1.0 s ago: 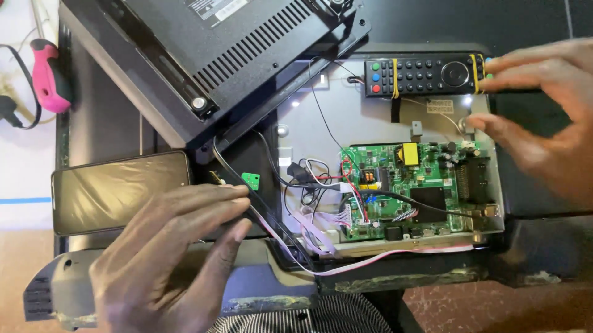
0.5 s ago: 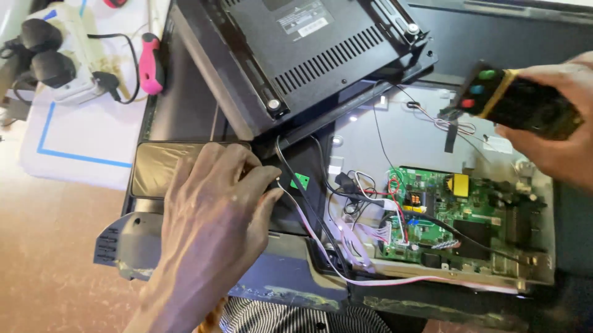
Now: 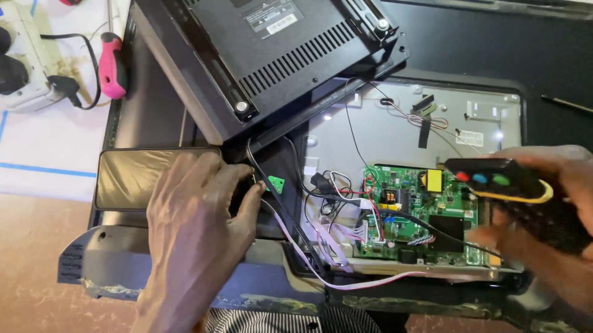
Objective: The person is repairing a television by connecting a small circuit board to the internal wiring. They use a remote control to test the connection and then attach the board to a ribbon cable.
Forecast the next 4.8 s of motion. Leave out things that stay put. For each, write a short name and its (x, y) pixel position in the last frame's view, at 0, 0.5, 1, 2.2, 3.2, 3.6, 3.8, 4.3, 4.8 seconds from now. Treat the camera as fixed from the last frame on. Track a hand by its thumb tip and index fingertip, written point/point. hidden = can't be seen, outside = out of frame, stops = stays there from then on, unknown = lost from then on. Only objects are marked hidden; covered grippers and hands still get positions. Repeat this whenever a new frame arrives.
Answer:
black remote control with yellow rubber bands: (519, 196) (446, 216) (383, 221) (371, 209) (361, 230) (368, 223) (362, 222) (356, 221) (359, 226)
small tan sensor circuit board on a ribbon cable: (257, 181) (247, 204) (253, 167) (249, 164) (267, 165) (255, 173) (255, 174) (251, 171) (268, 187)
left hand: (259, 186)/(246, 170) (246, 213)/(241, 186) (252, 176)/(244, 150) (239, 172)/(238, 151) (252, 167)/(252, 155) (240, 179)/(248, 159) (243, 180)/(248, 160) (264, 184)/(247, 158) (274, 185)/(272, 171)
right hand: (468, 238)/(484, 161) (424, 231)/(404, 209) (357, 232)/(376, 185) (342, 228)/(355, 212) (333, 248)/(362, 238) (341, 242)/(353, 216) (338, 241)/(350, 219) (331, 241)/(341, 220) (339, 246)/(351, 225)

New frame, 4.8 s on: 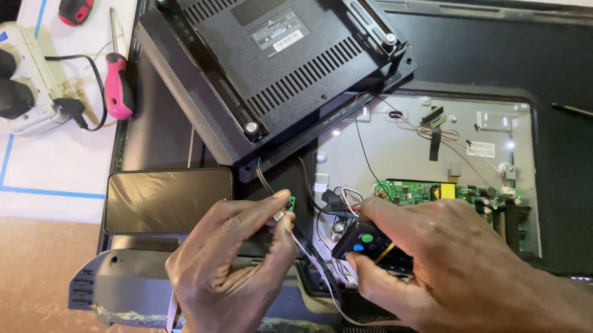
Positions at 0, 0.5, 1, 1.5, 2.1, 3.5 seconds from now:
black remote control with yellow rubber bands: (372, 246) (368, 251) (367, 250) (455, 176) (444, 146) (462, 152)
small tan sensor circuit board on a ribbon cable: (281, 212) (288, 211) (283, 209) (278, 206) (276, 196) (312, 222)
left hand: (285, 208)/(285, 195) (288, 209)/(290, 194) (287, 210)/(286, 192) (277, 215)/(289, 190) (276, 209)/(276, 184) (308, 240)/(299, 194)
right hand: (352, 265)/(363, 241) (342, 272)/(364, 250) (346, 271)/(359, 240) (406, 217)/(437, 156) (428, 168)/(440, 111) (351, 229)/(334, 185)

